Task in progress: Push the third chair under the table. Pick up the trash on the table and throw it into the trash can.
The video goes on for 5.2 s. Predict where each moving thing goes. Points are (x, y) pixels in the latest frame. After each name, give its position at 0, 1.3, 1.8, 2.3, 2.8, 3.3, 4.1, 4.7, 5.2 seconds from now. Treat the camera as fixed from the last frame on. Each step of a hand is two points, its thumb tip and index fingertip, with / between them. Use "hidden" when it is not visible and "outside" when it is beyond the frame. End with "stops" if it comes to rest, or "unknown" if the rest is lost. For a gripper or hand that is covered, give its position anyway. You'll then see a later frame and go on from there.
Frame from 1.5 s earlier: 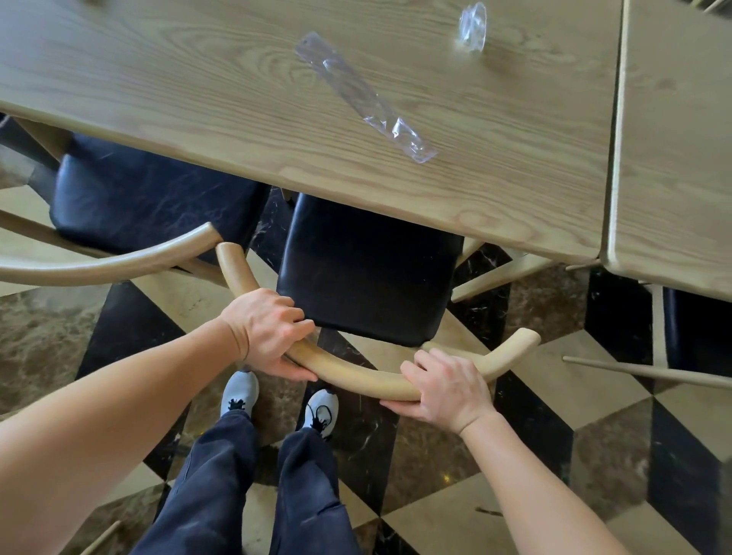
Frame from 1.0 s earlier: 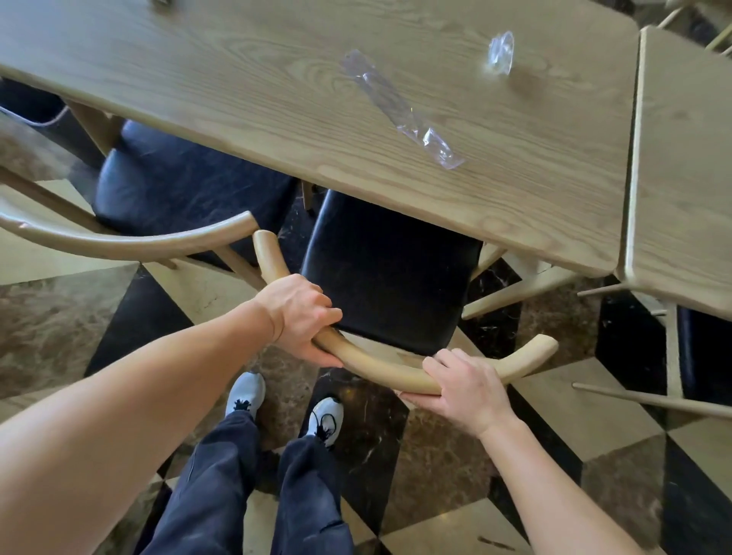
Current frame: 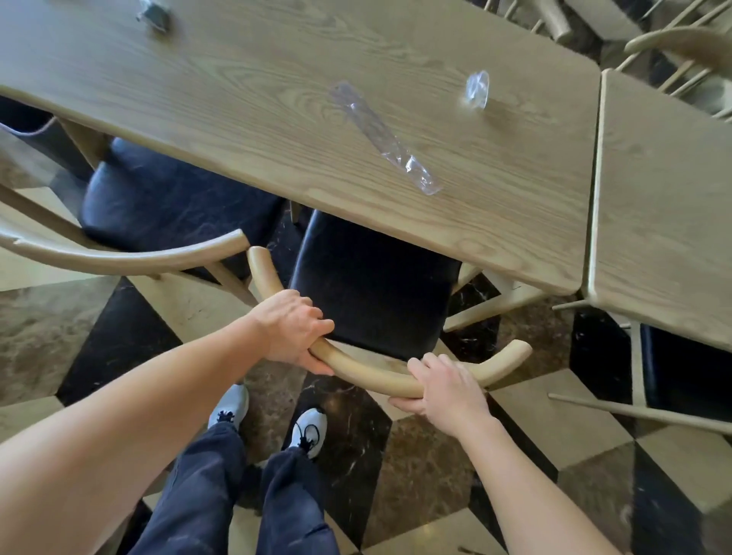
wooden chair with black seat: (372, 300) (354, 293) stops
left hand: (335, 370)/(318, 332) outside outside outside outside outside outside outside/(60, 3) outside
right hand: (391, 393)/(408, 371) (215, 212)/(240, 218) outside/(10, 217) (27, 144)/(61, 152) (111, 50)/(128, 60) (88, 5)/(107, 17) outside (126, 32)/(131, 22) outside

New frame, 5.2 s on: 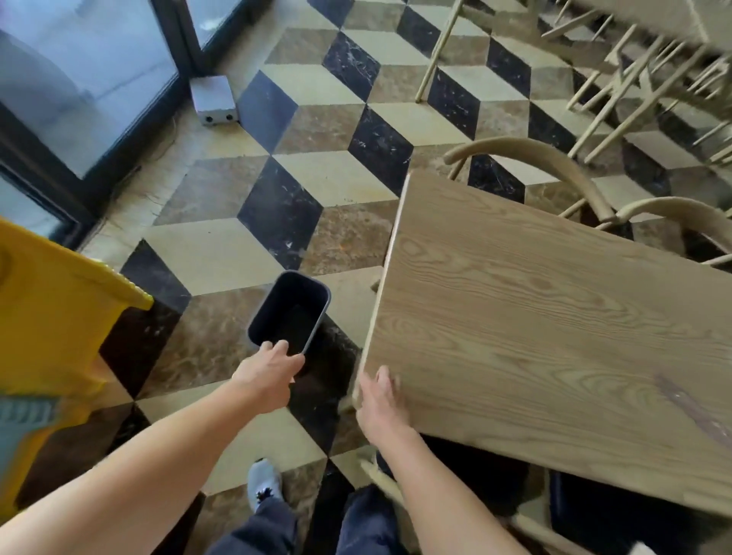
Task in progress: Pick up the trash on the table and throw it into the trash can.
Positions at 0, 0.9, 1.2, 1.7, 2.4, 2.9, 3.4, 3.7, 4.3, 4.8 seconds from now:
small crumpled wrapper: hidden (224, 284) (242, 252) (251, 229) hidden hidden hidden hidden hidden hidden
small crumpled wrapper: hidden (284, 312) (272, 295) (253, 270) (253, 270) (253, 270) hidden hidden hidden hidden
left hand: (285, 377)/(299, 364) (212, 281)/(225, 271) (231, 244)/(245, 238) (240, 218)/(258, 214) (257, 218)/(274, 222) (263, 235)/(269, 234) (281, 285)/(289, 278) (311, 480)/(328, 462) outside outside
right hand: (367, 399)/(362, 382) (287, 310)/(281, 294) (286, 285)/(281, 271) (277, 274)/(282, 253) (289, 279)/(296, 277) (275, 285)/(286, 287) (299, 339)/(322, 336) (330, 529)/(365, 520) outside outside

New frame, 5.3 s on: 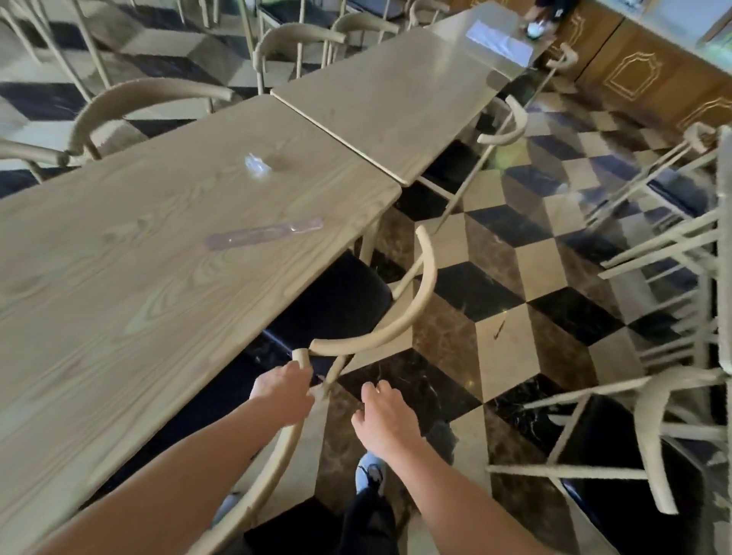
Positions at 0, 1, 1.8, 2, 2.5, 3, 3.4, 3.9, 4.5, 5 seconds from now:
long clear plastic sleeve: (265, 235) (265, 235) (265, 235) (273, 234) (275, 281) (259, 349) (242, 527) outside outside outside
small clear plastic cup: (257, 166) (257, 166) (257, 166) (254, 158) hidden hidden hidden hidden outside outside
left hand: (309, 384)/(307, 376) (314, 280)/(309, 279) (271, 232)/(269, 219) (266, 237)/(266, 215) (279, 277)/(255, 266) (270, 333)/(248, 325) (256, 504)/(218, 503) outside outside outside
right hand: (355, 405)/(363, 388) (371, 265)/(372, 259) (286, 175)/(277, 168) (266, 167)/(247, 156) (287, 203)/(275, 204) (277, 254)/(263, 259) (243, 381)/(223, 392) outside outside outside

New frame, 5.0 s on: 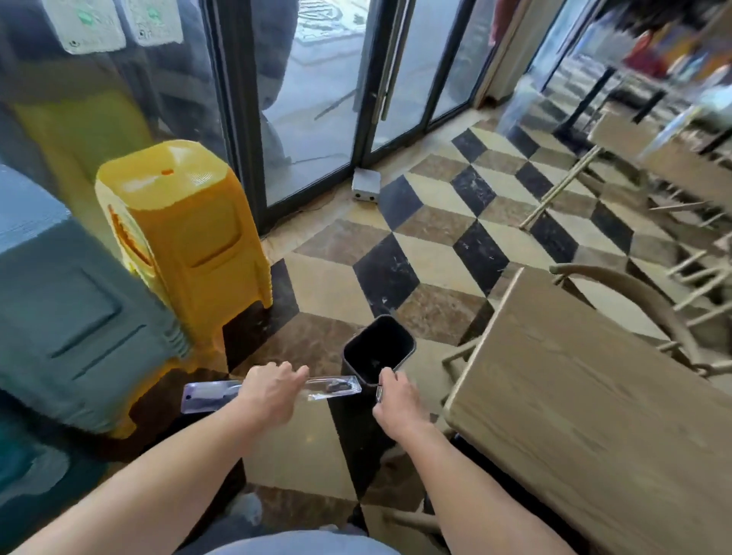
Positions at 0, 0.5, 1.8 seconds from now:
long clear plastic sleeve: (272, 391) (321, 321) (382, 305)
small clear plastic cup: (380, 392) (393, 363) (398, 326)
left hand: (286, 394)/(300, 368) (339, 325)/(346, 314) (387, 309)/(384, 300)
right hand: (381, 400)/(382, 383) (391, 360)/(398, 351) (397, 321)/(408, 315)

